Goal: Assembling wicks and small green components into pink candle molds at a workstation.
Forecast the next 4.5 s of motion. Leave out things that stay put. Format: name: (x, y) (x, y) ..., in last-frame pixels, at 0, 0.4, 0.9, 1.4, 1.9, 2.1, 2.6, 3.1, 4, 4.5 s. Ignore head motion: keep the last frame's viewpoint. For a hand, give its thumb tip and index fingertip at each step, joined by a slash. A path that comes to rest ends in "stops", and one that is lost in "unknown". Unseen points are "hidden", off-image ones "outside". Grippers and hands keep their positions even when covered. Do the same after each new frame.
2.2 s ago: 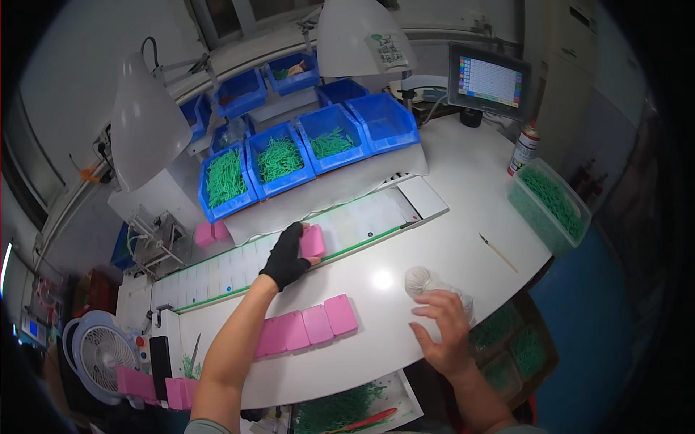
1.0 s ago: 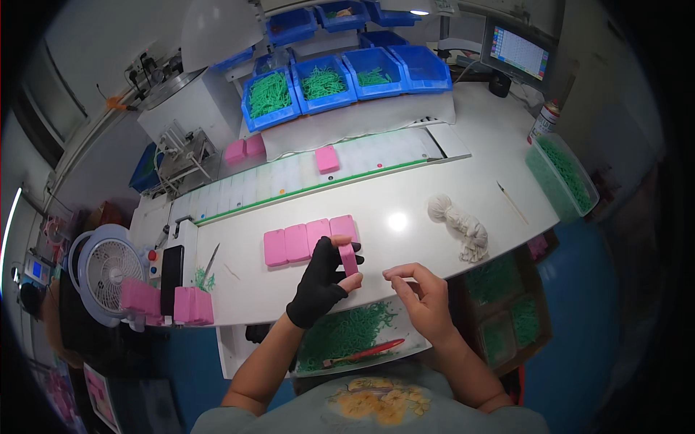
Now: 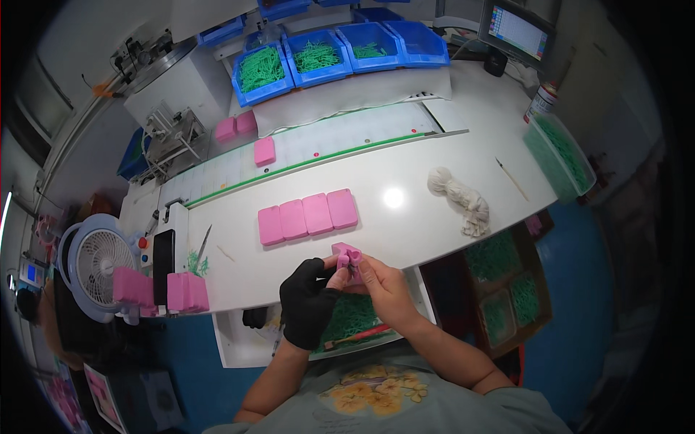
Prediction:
pink silicone mold: (346, 261) (356, 258) (356, 263) (335, 279) (340, 292) (341, 294) (321, 288) (323, 294) (326, 295) (316, 289)
looped green wax piece: hidden hidden (359, 261) (340, 275) (333, 280) (331, 282) (324, 287) (327, 293) (338, 296) (330, 289)
left hand: (347, 274)/(342, 259) (351, 273)/(347, 260) (340, 270)/(333, 238) (356, 298)/(321, 267) (355, 305)/(329, 279) (352, 308)/(329, 281) (344, 313)/(306, 277) (344, 321)/(308, 280) (309, 312)/(318, 261) (301, 308)/(326, 263)
right hand: (357, 264)/(344, 251) (358, 269)/(365, 239) (371, 258)/(360, 244) (357, 272)/(349, 274) (354, 287)/(355, 290) (358, 290)/(358, 292) (359, 278)/(356, 273) (355, 289)/(352, 283) (350, 285)/(349, 287) (350, 271)/(348, 273)

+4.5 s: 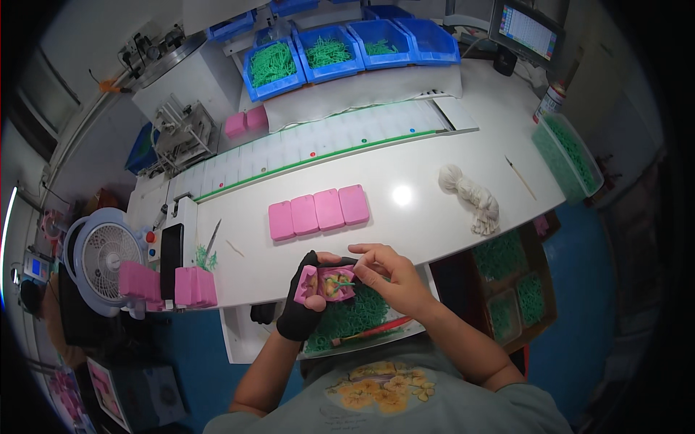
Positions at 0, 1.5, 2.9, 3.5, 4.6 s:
pink silicone mold: (327, 284) (324, 266) (330, 264) (320, 269) (332, 265)
looped green wax piece: (341, 284) (336, 262) (345, 265) (356, 255) (348, 283)
left hand: (312, 303)/(336, 258) (328, 272)/(330, 239) (326, 267)/(334, 240) (346, 279)/(306, 253) (347, 291)/(344, 277)
right hand: (361, 267)/(359, 269) (348, 259)/(356, 262) (353, 273)/(359, 275) (372, 249)/(370, 259) (356, 283)/(361, 281)

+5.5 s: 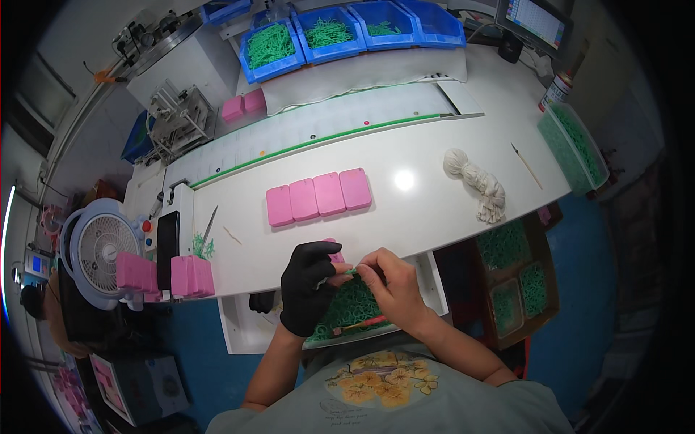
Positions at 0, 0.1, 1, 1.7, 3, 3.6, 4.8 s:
pink silicone mold: (333, 253) (333, 253) (332, 252) (331, 259) (317, 258) (320, 257) (313, 268)
white cloth powder pouch: (478, 182) (478, 182) (478, 182) (478, 182) (478, 182) (462, 174) (322, 249)
left hand: (348, 278)/(348, 264) (348, 278)/(348, 264) (346, 278)/(346, 265) (356, 288)/(338, 253) (327, 281)/(308, 237) (315, 275)/(310, 240) (267, 235)/(319, 237)
right hand: (360, 268)/(366, 268) (360, 268)/(365, 268) (363, 263)/(360, 273) (364, 263)/(361, 267) (583, 143)/(583, 146) (459, 195)/(469, 168) (346, 263)/(323, 248)

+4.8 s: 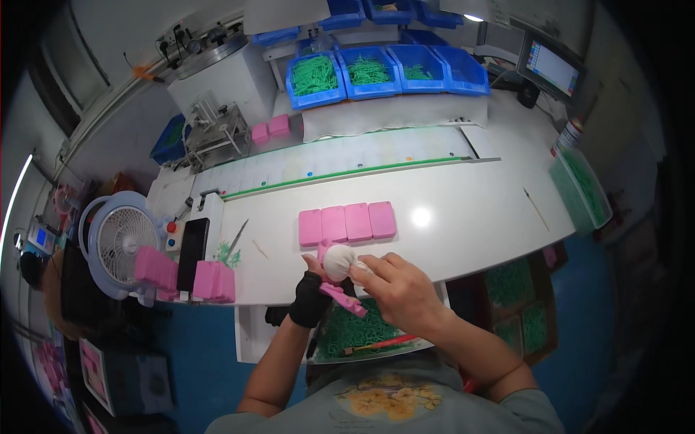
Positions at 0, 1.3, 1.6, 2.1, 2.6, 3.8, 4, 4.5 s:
pink silicone mold: (337, 289) (378, 287) (375, 286) (384, 281) (384, 275) (396, 288) (382, 285) (377, 282)
white cloth powder pouch: (353, 269) (472, 239) stops
left hand: (298, 252)/(344, 260) (367, 279)/(350, 281) (363, 276)/(349, 278) (366, 280)/(363, 273) (368, 277)/(358, 264) (387, 311)/(376, 270) (370, 297)/(367, 279) (369, 292)/(363, 283)
right hand: (371, 285)/(354, 268) (379, 283)/(379, 281) (377, 282)/(371, 283) (386, 274)/(381, 280) (379, 277)/(381, 267) (392, 281)/(389, 270) (385, 294)/(378, 282) (377, 294)/(377, 281)

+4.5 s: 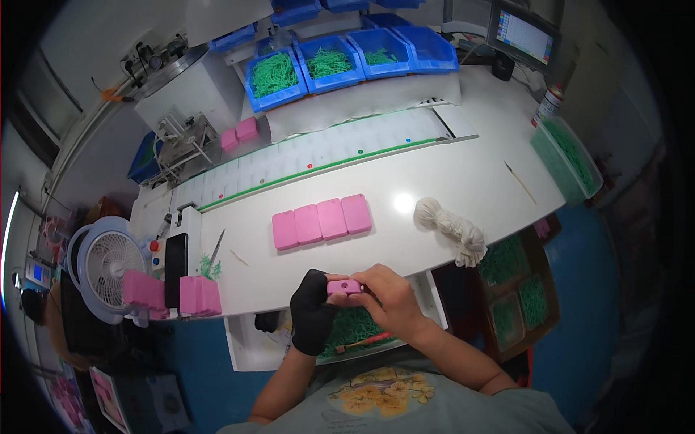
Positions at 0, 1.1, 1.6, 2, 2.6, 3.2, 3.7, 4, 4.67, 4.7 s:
pink silicone mold: (344, 288) (367, 135) (421, 105) (438, 107) (387, 125) stops
pink silicone mold: (356, 214) (356, 214) (356, 214) (356, 214) (356, 214) (360, 222) (347, 284) (357, 272) (362, 275) (364, 275)
left hand: (348, 292)/(342, 283) (364, 176)/(355, 147) (411, 141)/(402, 118) (425, 138)/(418, 117) (390, 151)/(379, 122) (374, 251)/(366, 203) (356, 301)/(330, 255) (349, 288)/(334, 278) (356, 282)/(362, 282) (356, 282)/(361, 283)
right hand: (356, 293)/(354, 280) (458, 232)/(469, 214) (474, 214)/(482, 196) (417, 253)/(419, 244) (422, 256)/(424, 248) (423, 267)/(426, 263) (355, 274)/(343, 273) (361, 276)/(356, 256) (365, 276)/(359, 270) (363, 277)/(359, 272)

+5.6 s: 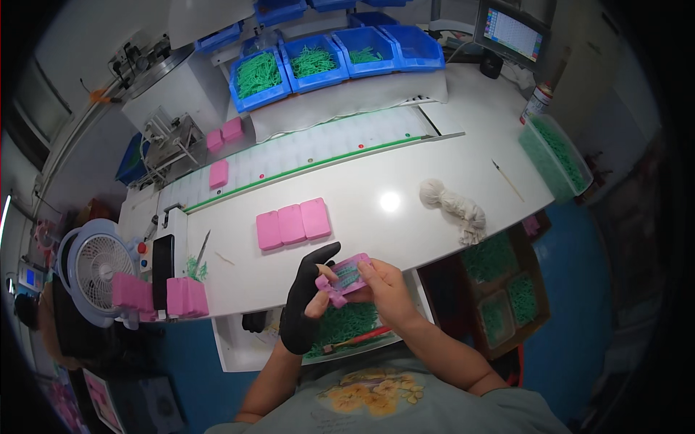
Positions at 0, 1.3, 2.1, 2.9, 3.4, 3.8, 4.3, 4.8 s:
pink silicone mold: (344, 279) (323, 292) (316, 290) (310, 287) (301, 284) (294, 277) (304, 266) (304, 266)
forked green wax piece: (346, 279) (326, 292) (320, 291) (326, 289) (323, 288) (343, 272) (363, 251) (354, 253)
left hand: (327, 291)/(332, 266) (356, 320)/(306, 281) (347, 323)/(296, 281) (285, 293)/(319, 272) (278, 281)/(311, 265) (299, 270)/(293, 264) (341, 278)/(344, 271) (349, 275)/(352, 272)
right hand: (363, 262)/(344, 266) (355, 284)/(354, 280) (376, 300)/(361, 295) (344, 282)/(343, 263) (337, 301)/(340, 293) (352, 282)/(346, 285) (363, 261)/(352, 259) (354, 267)/(351, 260)

